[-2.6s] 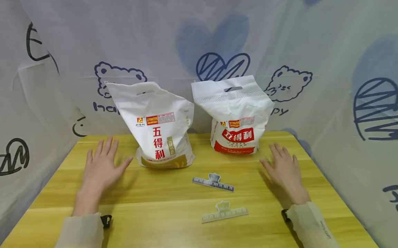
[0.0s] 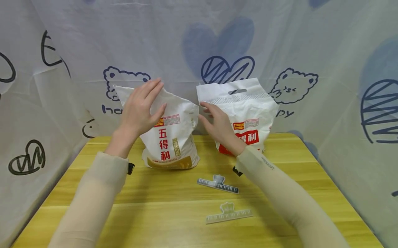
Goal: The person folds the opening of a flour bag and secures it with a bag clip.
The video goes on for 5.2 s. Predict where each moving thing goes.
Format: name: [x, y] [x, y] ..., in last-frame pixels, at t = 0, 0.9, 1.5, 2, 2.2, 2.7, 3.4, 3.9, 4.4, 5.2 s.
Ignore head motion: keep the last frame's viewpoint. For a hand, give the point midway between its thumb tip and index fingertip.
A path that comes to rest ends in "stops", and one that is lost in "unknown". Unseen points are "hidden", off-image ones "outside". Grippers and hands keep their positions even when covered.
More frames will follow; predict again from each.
left hand: [165, 96] [165, 93] [159, 99] [153, 107] [152, 111] [155, 116] [157, 106] stops
right hand: [199, 110] [192, 111] [193, 115] [192, 121] [191, 121] [185, 121] [188, 119] [188, 119] [188, 119] [199, 123]

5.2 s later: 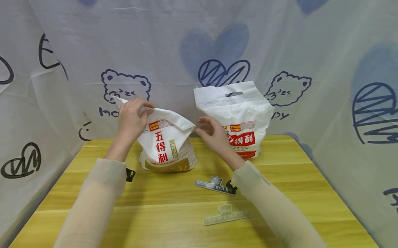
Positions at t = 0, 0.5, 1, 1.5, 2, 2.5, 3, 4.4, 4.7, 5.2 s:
black piano-key bag clip: [215, 187] [215, 187] [215, 187] [215, 187] [216, 186] [216, 186] [216, 187] [212, 170] [211, 163] [209, 153]
right hand: [197, 124] [204, 140] [211, 156] [213, 169] [214, 177] [214, 177] [214, 176] [213, 162] [213, 156] [212, 147]

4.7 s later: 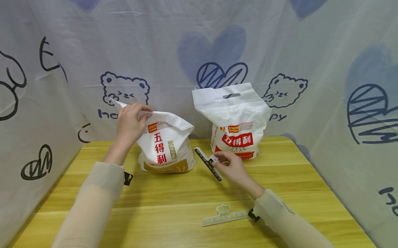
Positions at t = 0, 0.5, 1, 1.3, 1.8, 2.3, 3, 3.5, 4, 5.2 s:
black piano-key bag clip: [209, 164] [207, 153] [205, 145] [202, 141] [197, 134] [192, 127] [185, 116] [179, 111] [173, 111] [167, 119]
right hand: [211, 157] [210, 148] [209, 141] [207, 137] [202, 130] [198, 123] [191, 112] [185, 106] [178, 106] [172, 114]

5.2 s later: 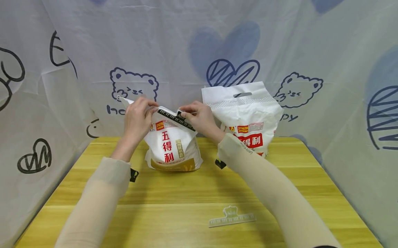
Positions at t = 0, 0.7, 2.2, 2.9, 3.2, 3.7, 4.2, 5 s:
left hand: [158, 108] [158, 108] [189, 107] [219, 103] [230, 99] [240, 93] [245, 92] [244, 95]
right hand: [181, 113] [180, 112] [220, 121] [260, 119] [273, 115] [276, 110] [273, 111] [273, 114]

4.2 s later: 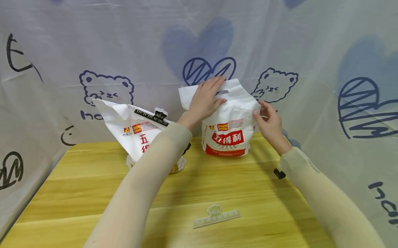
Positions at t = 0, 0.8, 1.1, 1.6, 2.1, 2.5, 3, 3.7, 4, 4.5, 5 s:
left hand: [223, 90] [222, 93] [221, 94] [218, 98] [217, 101] [220, 100] [223, 98] [224, 99] [222, 100] stops
right hand: [252, 107] [252, 111] [253, 112] [254, 115] [249, 118] [253, 113] [251, 115] [248, 113] [249, 115] [249, 115] [250, 118]

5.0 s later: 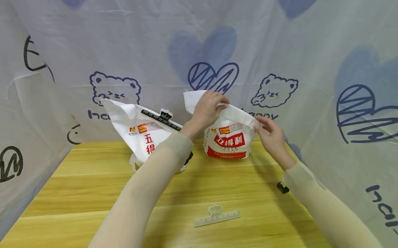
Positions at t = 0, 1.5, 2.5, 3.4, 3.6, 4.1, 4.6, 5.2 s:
white translucent bag clip: [217, 218] [217, 218] [217, 218] [216, 217] [217, 217] [218, 216] [219, 212] [217, 200]
right hand: [251, 121] [222, 163] [210, 192] [211, 206] [212, 206] [214, 204] [215, 201] [215, 189]

